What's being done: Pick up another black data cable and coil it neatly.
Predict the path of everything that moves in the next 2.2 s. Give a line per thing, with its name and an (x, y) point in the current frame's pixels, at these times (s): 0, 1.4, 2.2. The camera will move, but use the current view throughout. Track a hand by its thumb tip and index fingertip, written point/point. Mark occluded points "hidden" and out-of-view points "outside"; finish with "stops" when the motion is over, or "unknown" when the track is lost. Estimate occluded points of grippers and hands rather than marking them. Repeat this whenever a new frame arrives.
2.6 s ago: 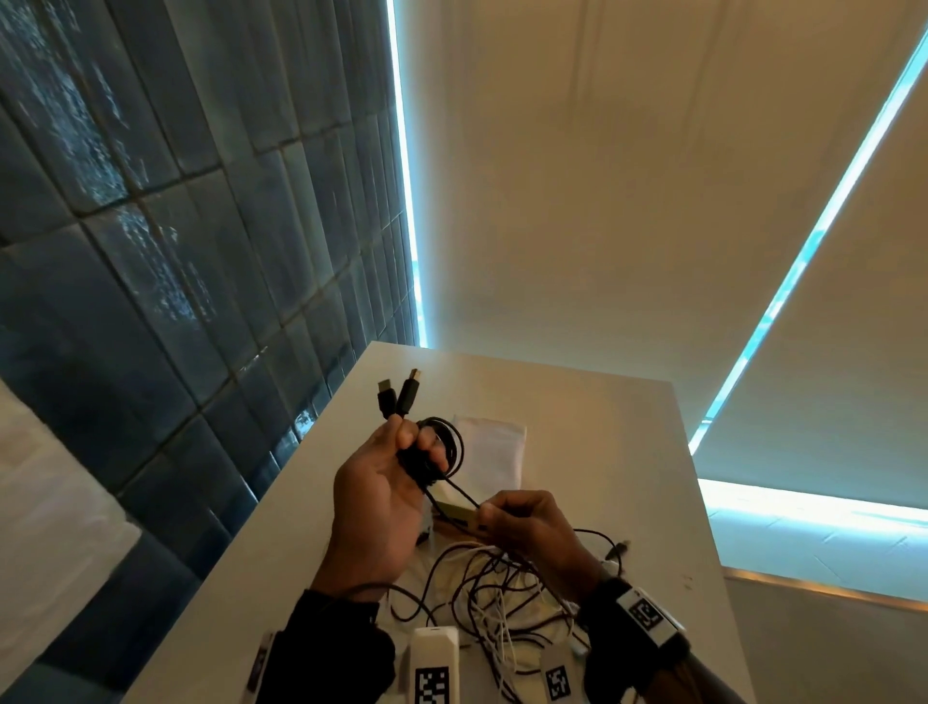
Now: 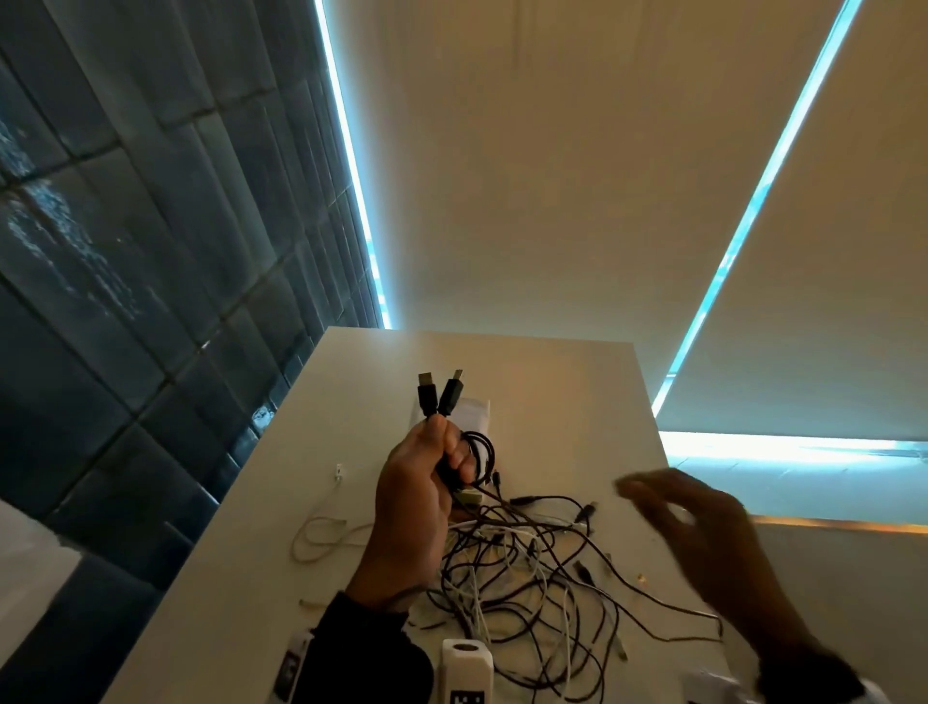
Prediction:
pair of black data cables: (452, 467) hidden (434, 453)

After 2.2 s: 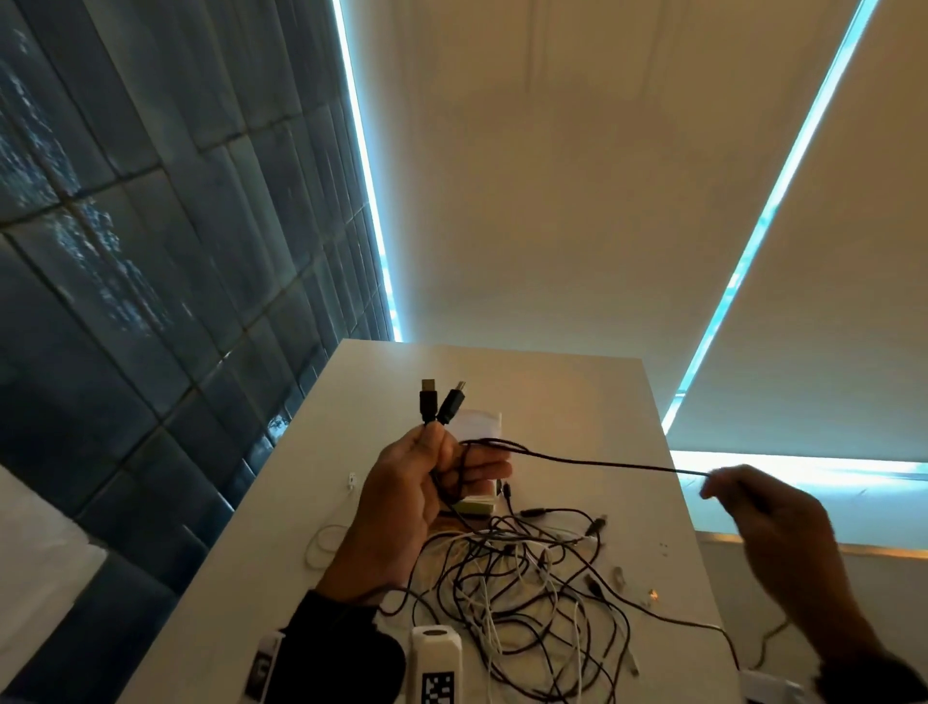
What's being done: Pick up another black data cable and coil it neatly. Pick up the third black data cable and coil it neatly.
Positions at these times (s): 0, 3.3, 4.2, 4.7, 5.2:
pair of black data cables: (452, 457) hidden (433, 417) (467, 411) (479, 416)
black data cable: (577, 617) (577, 617) (583, 626) (589, 548) (538, 478)

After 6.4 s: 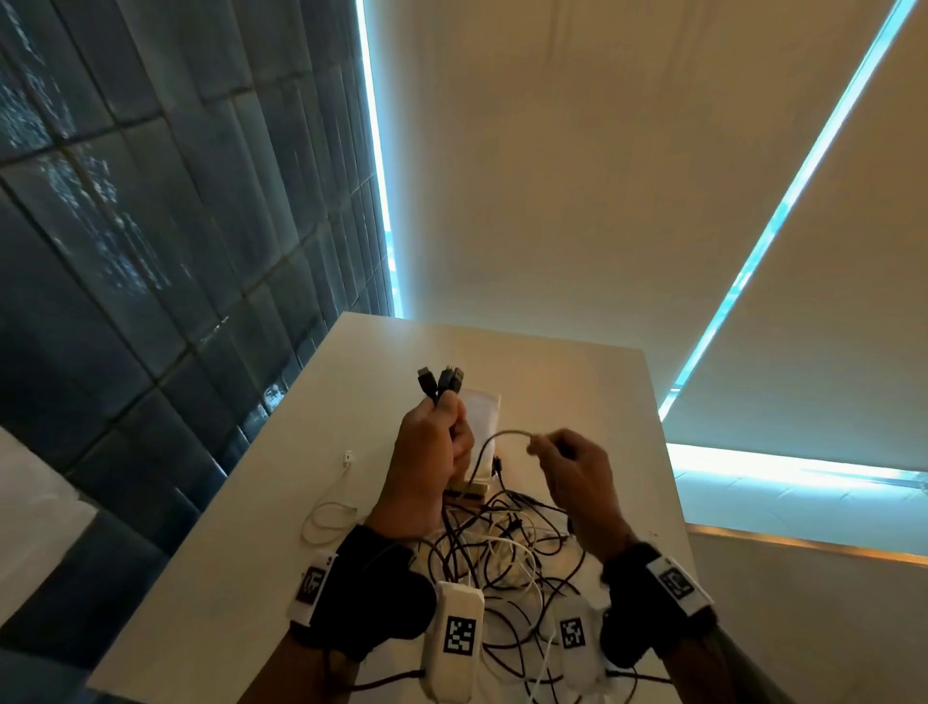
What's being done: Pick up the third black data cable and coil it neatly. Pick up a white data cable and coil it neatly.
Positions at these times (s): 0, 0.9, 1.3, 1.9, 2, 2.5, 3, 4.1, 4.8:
pair of black data cables: (434, 392) (427, 426) (452, 453) (462, 424) (479, 448) (527, 529) (490, 526) (484, 518) (464, 480)
black data cable: (510, 433) (497, 474) (499, 484) (536, 476) (547, 498) (567, 568) (520, 564) (504, 554) (489, 524)
white data cable: hidden hidden hidden hidden (584, 619) (584, 619) (572, 589) (557, 473) (477, 432)
left hand: (452, 396)/(463, 418) (430, 362)/(445, 387) (465, 359)/(475, 391) (412, 299)/(428, 315) (437, 327)/(454, 345) (495, 421)/(502, 450) (472, 419)/(477, 448) (497, 404)/(500, 417) (459, 382)/(481, 404)
right hand: (535, 438)/(527, 451) (529, 499)/(535, 532) (607, 599)/(620, 627) (671, 568)/(677, 622) (681, 602)/(712, 662) (612, 632)/(647, 651) (584, 550)/(584, 544) (547, 411)/(546, 418) (487, 433)/(480, 454)

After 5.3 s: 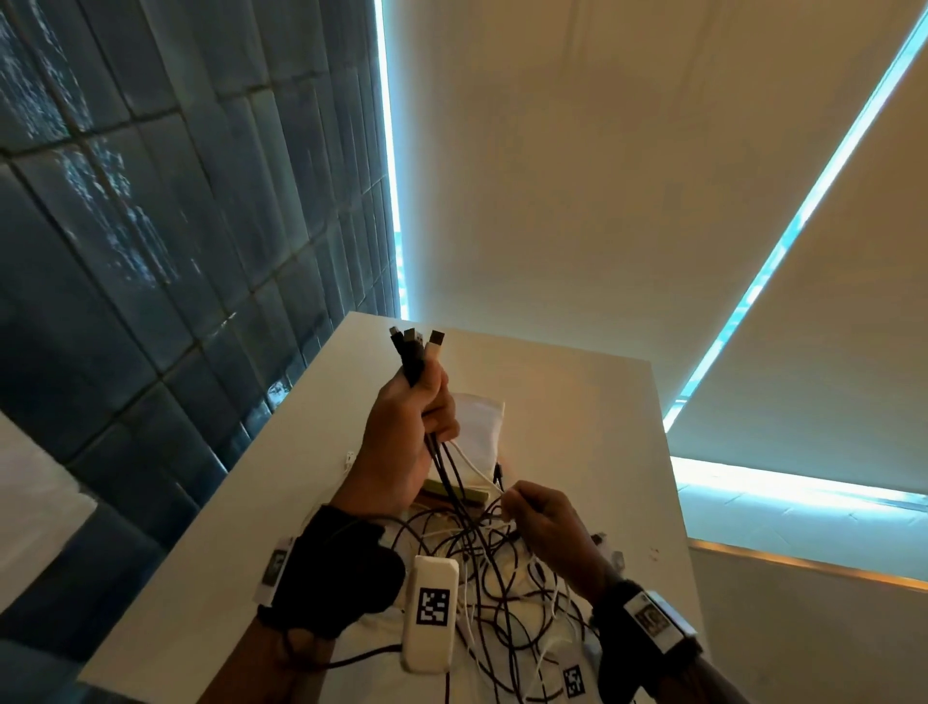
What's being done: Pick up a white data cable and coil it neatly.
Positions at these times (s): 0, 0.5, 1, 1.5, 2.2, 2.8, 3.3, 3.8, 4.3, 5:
pair of black data cables: (435, 457) (409, 466) (428, 465) (426, 489) (419, 467) (431, 481) (412, 480) (414, 460) (409, 443) (408, 479)
black data cable: (460, 486) (434, 488) (447, 506) (441, 509) (431, 509) (447, 501) (428, 497) (426, 503) (435, 476) (420, 501)
white data cable: (476, 472) (466, 489) (460, 459) (461, 480) (494, 464) (466, 484) (457, 489) (473, 403) (450, 457) (447, 475)
left hand: (434, 358)/(438, 389) (381, 359)/(393, 391) (430, 392)/(436, 424) (410, 379)/(403, 415) (424, 395)/(425, 425) (427, 377)/(424, 414) (407, 377)/(402, 412) (414, 385)/(423, 419) (413, 360)/(413, 395) (406, 379)/(402, 410)
right hand: (507, 493)/(505, 518) (533, 517)/(524, 543) (488, 476)/(480, 493) (503, 510)/(503, 536) (530, 464)/(523, 483) (482, 502)/(471, 514) (495, 529)/(491, 547) (505, 416)/(501, 433) (469, 485)/(466, 505) (498, 494)/(491, 517)

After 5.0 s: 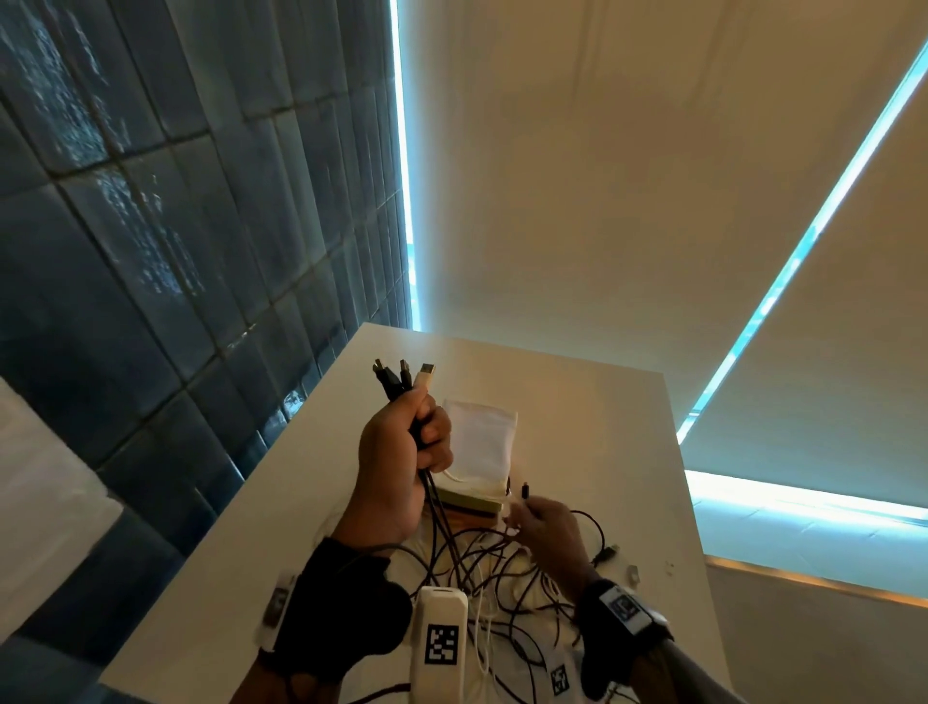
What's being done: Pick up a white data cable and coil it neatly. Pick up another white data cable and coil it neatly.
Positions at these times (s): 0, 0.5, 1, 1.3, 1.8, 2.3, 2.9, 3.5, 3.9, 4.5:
pair of black data cables: (428, 486) (432, 454) (424, 461) (401, 443) (372, 433) (486, 466) (478, 442) (534, 408) (533, 486) (531, 546)
black data cable: (439, 508) (457, 490) (443, 482) (423, 476) (383, 468) (497, 477) (484, 478) (555, 423) (589, 538) (549, 578)
white data cable: (464, 483) (454, 437) (463, 465) (463, 466) (511, 406) (487, 348) (579, 423) (548, 417) (603, 555) (575, 587)
left hand: (425, 389)/(422, 419) (425, 385)/(437, 412) (416, 368)/(413, 405) (402, 370)/(403, 402) (376, 326)/(387, 356) (487, 357)/(486, 391) (512, 368)/(528, 418) (483, 275)/(500, 307) (485, 356)/(494, 387) (523, 436)/(528, 470)
right hand: (513, 504)/(506, 527) (476, 462)/(478, 489) (499, 501)/(499, 531) (541, 517)/(538, 546) unknown

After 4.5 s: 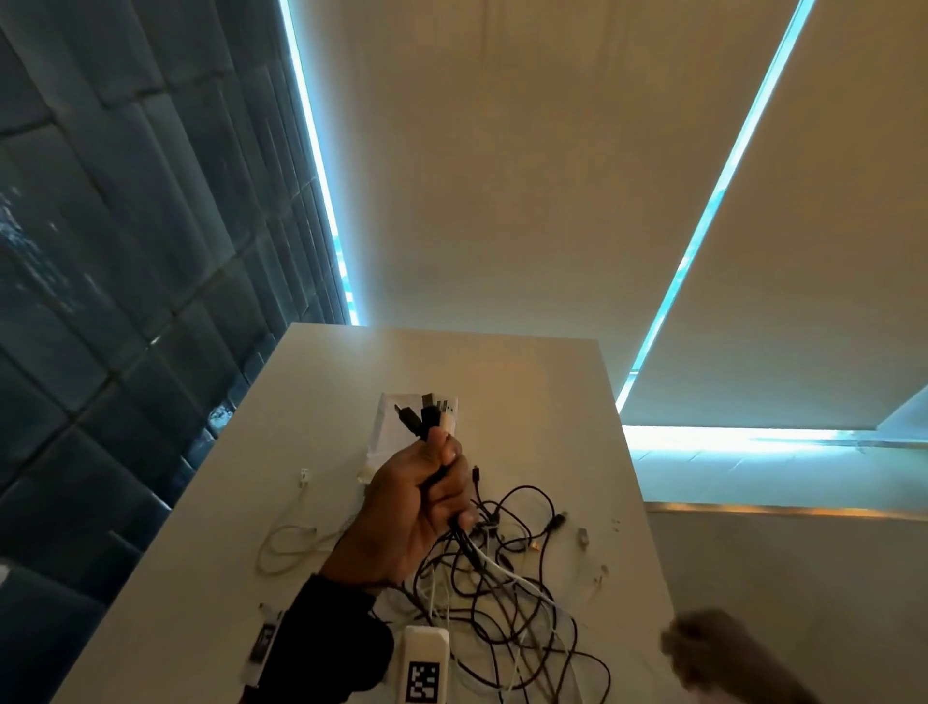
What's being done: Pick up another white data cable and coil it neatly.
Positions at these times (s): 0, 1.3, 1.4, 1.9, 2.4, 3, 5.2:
pair of black data cables: (461, 537) (441, 515) (446, 518) (382, 482) (364, 501) (375, 472) (424, 473)
black data cable: (481, 566) (468, 542) (471, 552) (412, 519) (394, 550) (409, 511) (476, 516)
white data cable: (508, 570) (486, 536) (478, 534) (429, 515) (417, 543) (428, 518) (506, 539)
flat off-white data cable: hidden (460, 451) (445, 437) (425, 476) (426, 382) (416, 420) (513, 534)
left hand: (444, 425)/(452, 459) (447, 410)/(468, 420) (445, 409)/(471, 436) (347, 365)/(370, 410) (362, 384)/(378, 427) (350, 366)/(363, 408) (362, 340)/(370, 370)
right hand: (674, 623)/(683, 645) (470, 459)/(460, 485) (460, 447)/(442, 468) (450, 489)/(451, 520) (459, 426)/(456, 458) (436, 476)/(443, 507) unknown

